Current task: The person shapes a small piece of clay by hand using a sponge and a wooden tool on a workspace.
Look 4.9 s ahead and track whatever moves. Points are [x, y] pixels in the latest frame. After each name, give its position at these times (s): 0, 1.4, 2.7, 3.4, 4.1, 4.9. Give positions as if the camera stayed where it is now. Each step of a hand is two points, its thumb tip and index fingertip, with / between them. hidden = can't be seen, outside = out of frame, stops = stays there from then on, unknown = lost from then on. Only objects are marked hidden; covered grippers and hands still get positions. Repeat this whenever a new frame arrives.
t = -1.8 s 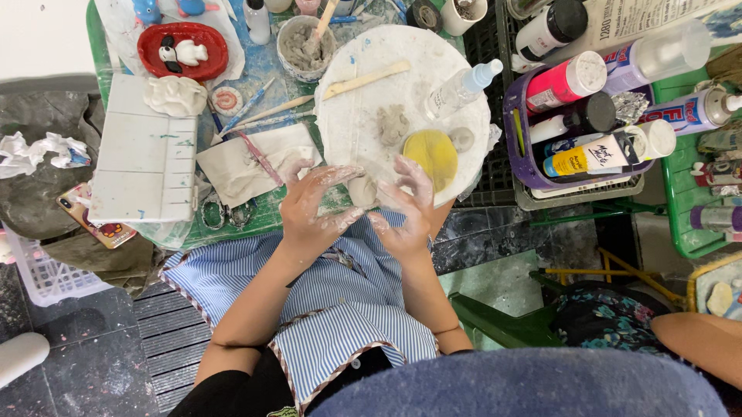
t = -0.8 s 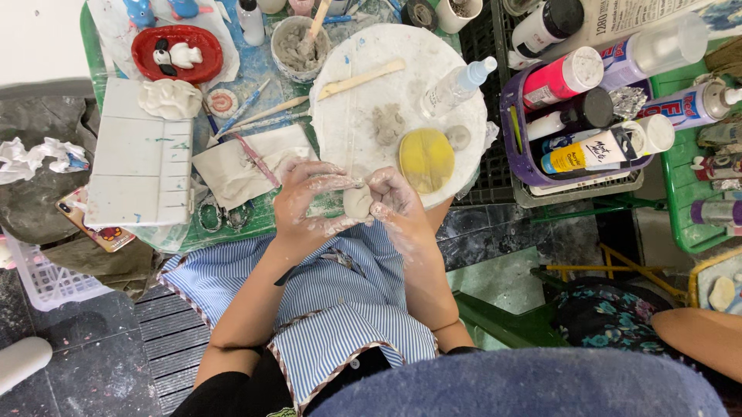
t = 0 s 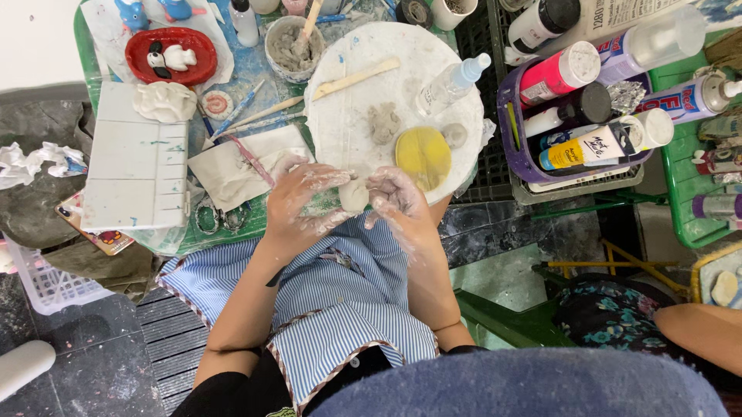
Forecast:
left hand: [358, 214]/[344, 177] [360, 211]/[350, 184] [359, 203]/[354, 192] [359, 206]/[358, 192] [356, 201]/[346, 178] [350, 208]/[318, 162]
right hand: [378, 204]/[377, 172] [384, 195]/[384, 174] [363, 208]/[373, 203] [368, 207]/[391, 197] [359, 201]/[380, 167] [383, 152]/[395, 135]

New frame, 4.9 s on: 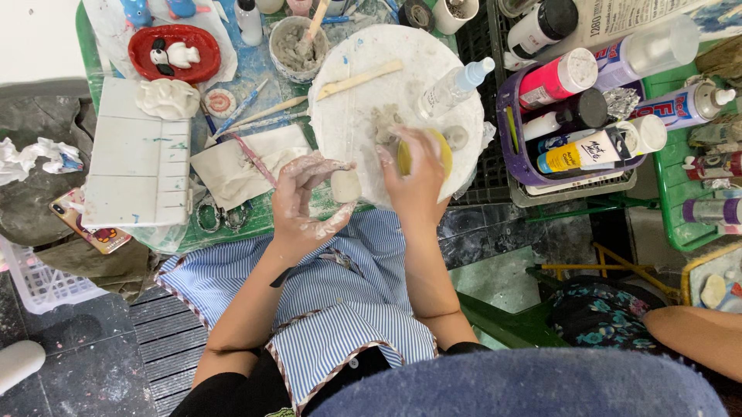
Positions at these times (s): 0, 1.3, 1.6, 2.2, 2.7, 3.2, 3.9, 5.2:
small rounded piece of grey clay: [345, 185] [342, 191] [353, 200] [355, 201] [354, 203] [356, 201] [358, 205] [363, 216]
left hand: [352, 207]/[321, 161] [349, 212]/[317, 164] [353, 218]/[331, 182] [354, 218]/[326, 185] [356, 221]/[331, 184] [355, 222]/[335, 176] [355, 226]/[338, 180] [353, 238]/[344, 190]
right hand: [385, 152]/[397, 135] [381, 195]/[385, 180] [369, 207]/[372, 162] [371, 209]/[377, 163] [369, 222]/[376, 171] [373, 213]/[390, 176] [374, 211]/[388, 164] [391, 192]/[397, 164]

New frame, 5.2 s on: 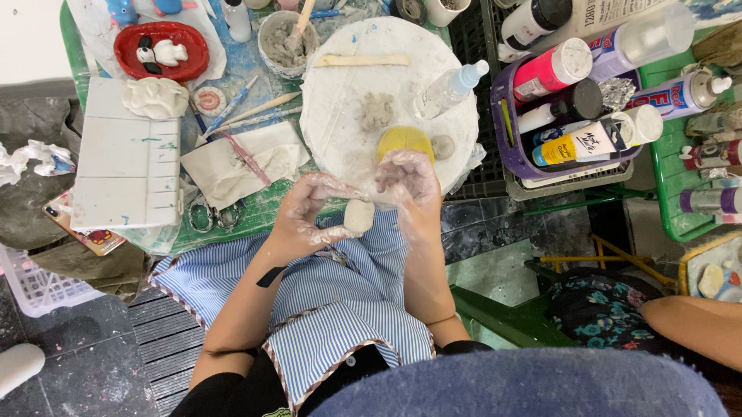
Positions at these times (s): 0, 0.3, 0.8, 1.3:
small rounded piece of grey clay: [358, 215] [357, 216] [354, 205] [351, 200]
left hand: [348, 238]/[339, 189] [350, 237]/[338, 184] [357, 226]/[329, 179] [352, 223]/[320, 175]
right hand: [386, 191]/[392, 163] [373, 216]/[377, 169] [373, 219]/[394, 203] [367, 224]/[384, 203]

